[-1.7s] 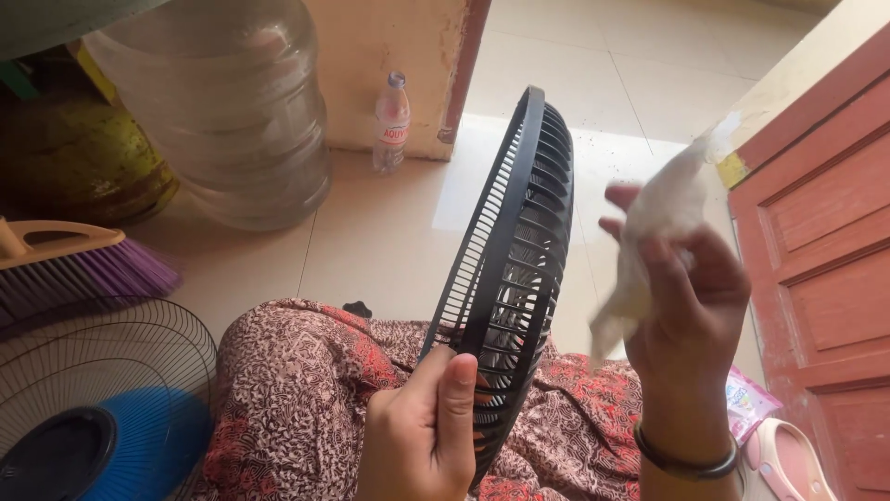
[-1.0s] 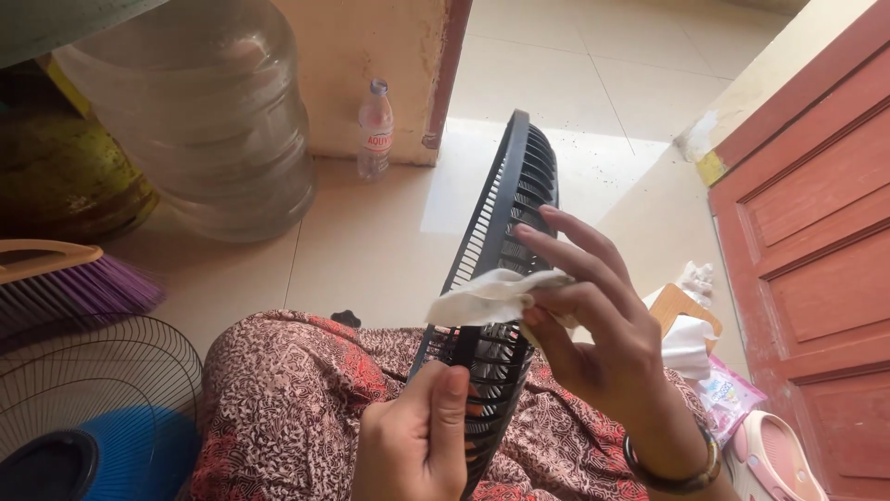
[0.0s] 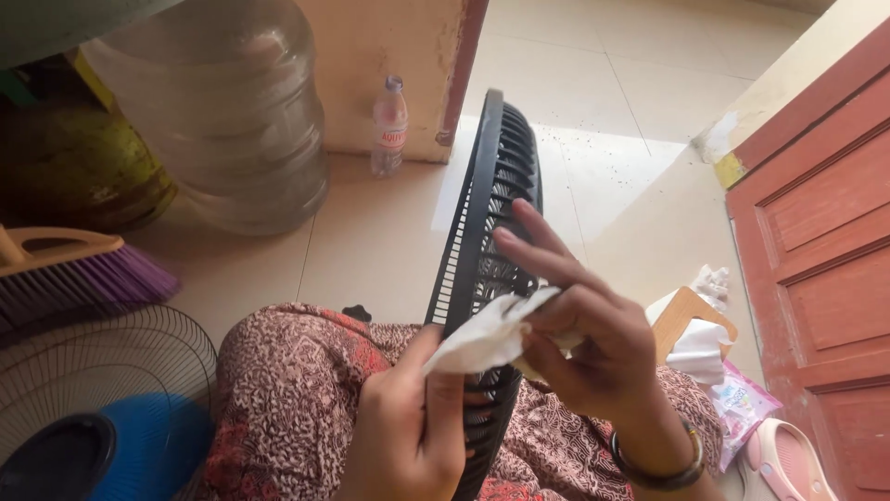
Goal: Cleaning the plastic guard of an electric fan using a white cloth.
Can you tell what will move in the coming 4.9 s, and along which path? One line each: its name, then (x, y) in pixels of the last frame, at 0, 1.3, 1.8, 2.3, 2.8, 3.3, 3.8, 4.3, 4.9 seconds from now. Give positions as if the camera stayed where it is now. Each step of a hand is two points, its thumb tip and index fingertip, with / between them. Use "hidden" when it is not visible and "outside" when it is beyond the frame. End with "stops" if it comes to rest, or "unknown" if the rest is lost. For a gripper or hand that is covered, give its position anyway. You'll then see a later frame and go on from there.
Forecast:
white cloth: (489, 334) (501, 314) (556, 246) (552, 296) (471, 302) (524, 302) (479, 269) (538, 307) (491, 287)
left hand: (456, 359)/(469, 352) (449, 363)/(472, 357) (450, 370)/(475, 386) (449, 370)/(476, 391) (445, 373)/(488, 350) (447, 346)/(477, 365) (445, 347)/(472, 364) (452, 350)/(478, 377) (441, 360)/(476, 358)
right hand: (517, 328)/(552, 336) (516, 316)/(538, 311) (567, 268)/(576, 256) (554, 302)/(571, 307) (490, 320)/(505, 300) (538, 321)/(556, 333) (481, 327)/(489, 301) (533, 322)/(544, 316) (488, 315)/(486, 289)

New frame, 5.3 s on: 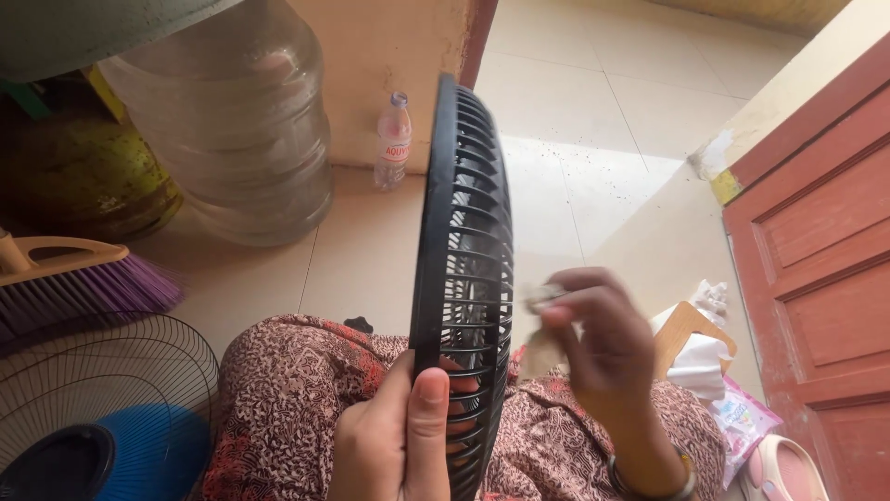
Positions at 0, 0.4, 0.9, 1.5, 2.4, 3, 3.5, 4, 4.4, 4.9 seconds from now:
black plastic fan guard: (464, 285) (466, 296) (486, 295) (458, 298) (491, 279) (472, 295) (454, 282) (471, 296) (475, 298) (504, 295)
white cloth: (542, 323) (485, 276) (547, 313) (495, 298) (531, 305) (533, 298) (499, 405) (554, 400) (535, 308) (533, 319)
left hand: (428, 366)/(468, 355) (427, 366)/(466, 372) (464, 382)/(484, 362) (427, 338)/(450, 298) (435, 385)/(462, 328) (465, 323)/(492, 334) (383, 301)/(432, 306) (413, 329)/(461, 323) (440, 348)/(458, 319) (480, 350)/(492, 335)
right hand: (540, 313)/(546, 314) (471, 303)/(471, 277) (530, 314)/(558, 321) (477, 314)/(482, 303) (502, 351)/(518, 311) (550, 290)/(543, 285) (495, 436)/(492, 412) (587, 416)/(583, 396) (551, 321)/(545, 319) (508, 362)/(532, 320)

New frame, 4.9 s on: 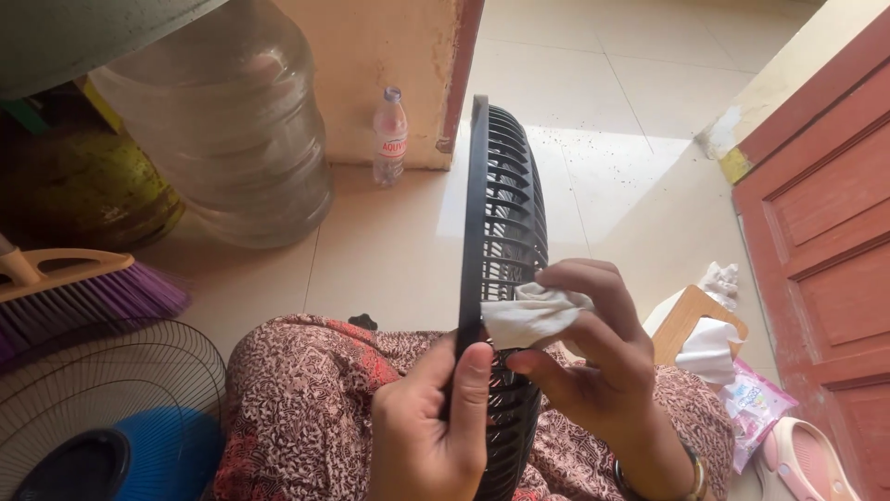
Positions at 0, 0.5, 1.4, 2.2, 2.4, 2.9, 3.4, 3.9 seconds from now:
black plastic fan guard: (502, 292) (519, 291) (525, 297) (502, 290) (499, 295) (469, 298) (469, 298) (480, 298)
white cloth: (531, 316) (539, 322) (574, 307) (538, 287) (544, 321) (610, 311) (520, 349) (524, 371)
left hand: (477, 348)/(491, 333) (484, 351)/(499, 325) (478, 372)/(501, 350) (455, 394)/(474, 385) (493, 400)/(504, 341) (442, 332)/(473, 280) (462, 336)/(486, 294) (468, 349)/(491, 301)
right hand: (507, 359)/(530, 317) (560, 344)/(556, 322) (604, 321)/(571, 319) (583, 332)/(530, 306) (569, 348)/(533, 326) (602, 328)/(609, 292) (525, 374)/(529, 344) (547, 388)/(541, 372)

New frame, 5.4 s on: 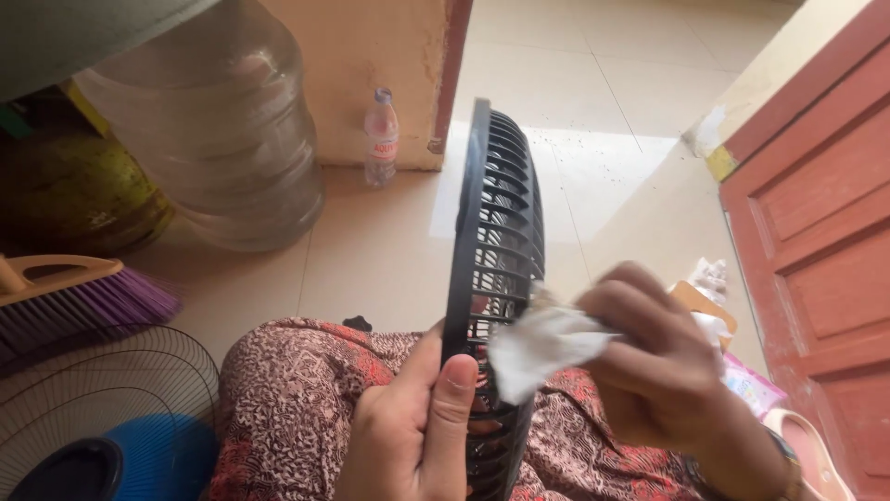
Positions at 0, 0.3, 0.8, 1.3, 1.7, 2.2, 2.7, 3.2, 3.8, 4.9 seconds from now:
black plastic fan guard: (494, 295) (496, 295) (488, 291) (508, 296) (478, 288) (530, 290) (524, 288) (551, 242) (510, 287) (548, 299)
white cloth: (542, 345) (541, 346) (585, 319) (567, 323) (635, 302) (596, 424) (767, 324) (673, 397) (604, 345) (627, 344)
left hand: (450, 356)/(479, 306) (458, 363)/(483, 309) (442, 375)/(468, 316) (451, 381)/(479, 330) (421, 395)/(453, 337) (495, 463)/(496, 405) (495, 347)/(518, 286) (503, 378)/(511, 277) (469, 349)/(478, 289) (498, 382)/(508, 323)
right hand: (585, 347)/(577, 343) (577, 352)/(558, 342) (611, 333)/(602, 324) (610, 328)/(586, 320) (596, 324)/(575, 307) (548, 431)/(576, 387) (640, 395)/(620, 360) (667, 366)/(664, 347) (626, 349)/(609, 335) (633, 361)/(612, 332)

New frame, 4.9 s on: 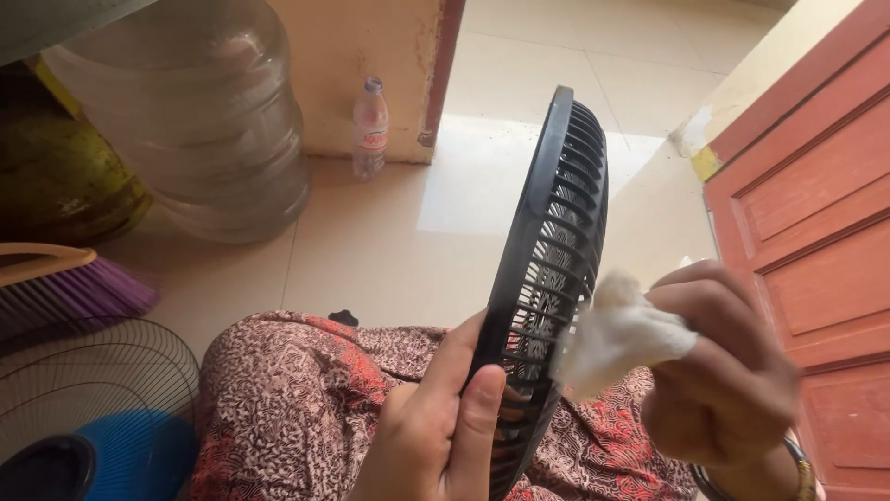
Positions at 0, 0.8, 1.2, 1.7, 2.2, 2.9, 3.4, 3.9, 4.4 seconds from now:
black plastic fan guard: (542, 289) (496, 290) (509, 285) (500, 295) (494, 285) (515, 287) (529, 289) (486, 282) (525, 282)
white cloth: (619, 337) (534, 301) (604, 283) (612, 292) (536, 360) (544, 340) (585, 341) (505, 330) (547, 327)
left hand: (491, 373)/(501, 314) (446, 362)/(461, 313) (452, 370)/(469, 321) (442, 379)/(461, 336) (491, 323)/(477, 262) (499, 310)/(509, 273) (506, 328)/(504, 285) (446, 308)/(461, 274) (480, 338)/(493, 293)
right hand: (623, 353)/(605, 324) (591, 318)/(576, 311) (629, 304)/(616, 292) (629, 304)/(600, 292) (559, 377)/(534, 352) (531, 369)/(549, 344) (599, 376)/(566, 346) (550, 365)/(557, 351) (573, 354)/(530, 329)

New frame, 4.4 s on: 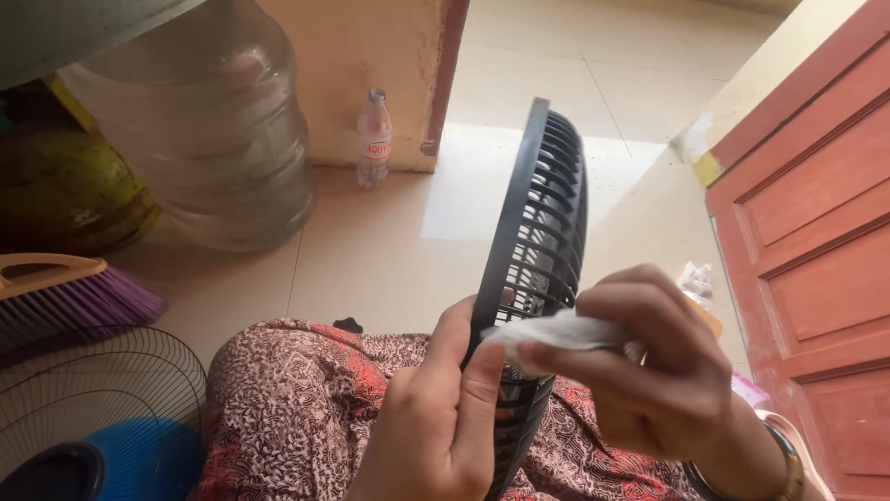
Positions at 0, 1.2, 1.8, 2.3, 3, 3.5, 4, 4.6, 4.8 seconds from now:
black plastic fan guard: (527, 292) (524, 303) (511, 300) (489, 292) (500, 301) (510, 297) (521, 301) (529, 301) (497, 299)
white cloth: (549, 335) (587, 321) (556, 311) (613, 284) (611, 276) (566, 262) (549, 322) (577, 417) (572, 360)
left hand: (483, 347)/(496, 303) (468, 359)/(488, 319) (444, 383)/(465, 343) (423, 390)/(442, 342) (431, 397)/(441, 353) (436, 403)/(440, 360) (469, 387)/(479, 322) (490, 348)/(517, 336) (464, 332)/(496, 330)
right hand: (576, 362)/(532, 338) (612, 332)/(579, 323) (595, 346)/(555, 321) (646, 323)/(597, 286) (643, 297)/(590, 275) (625, 287)/(577, 265) (579, 354)/(534, 329) (563, 432)/(582, 405) (588, 381)/(570, 371)

